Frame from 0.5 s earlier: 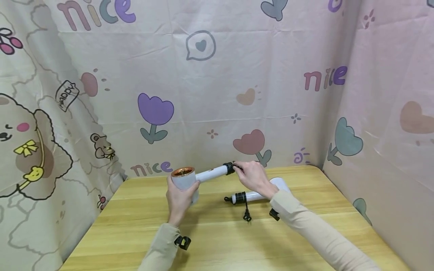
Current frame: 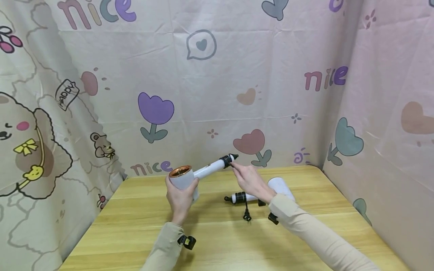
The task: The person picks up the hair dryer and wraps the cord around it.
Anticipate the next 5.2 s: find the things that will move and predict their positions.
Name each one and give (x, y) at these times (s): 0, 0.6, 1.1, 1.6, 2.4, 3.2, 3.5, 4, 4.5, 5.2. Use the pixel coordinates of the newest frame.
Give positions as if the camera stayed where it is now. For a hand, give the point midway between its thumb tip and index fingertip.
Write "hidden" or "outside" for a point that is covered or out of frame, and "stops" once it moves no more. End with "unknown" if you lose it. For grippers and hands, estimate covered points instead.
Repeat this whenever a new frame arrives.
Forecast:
white hair dryer with black cord: (200, 174) (199, 173) (199, 173) (210, 181) (216, 192) (211, 183) (209, 179) (205, 176) (206, 175) (221, 186)
left hand: (181, 177) (181, 179) (183, 180) (194, 186) (198, 188) (193, 182) (190, 180) (186, 180) (188, 182) (205, 188)
right hand: (227, 167) (227, 171) (237, 179) (247, 176) (240, 163) (237, 165) (235, 166) (233, 176) (237, 174) (251, 176)

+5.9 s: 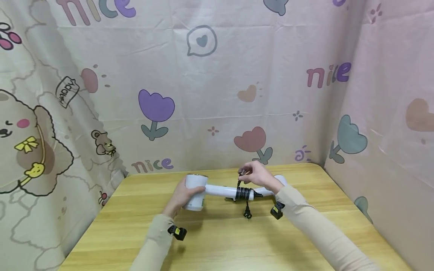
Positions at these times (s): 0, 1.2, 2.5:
white hair dryer with black cord: (213, 190) (178, 199) (179, 202)
left hand: (196, 185) (157, 191) (165, 188)
right hand: (235, 178) (198, 197) (198, 201)

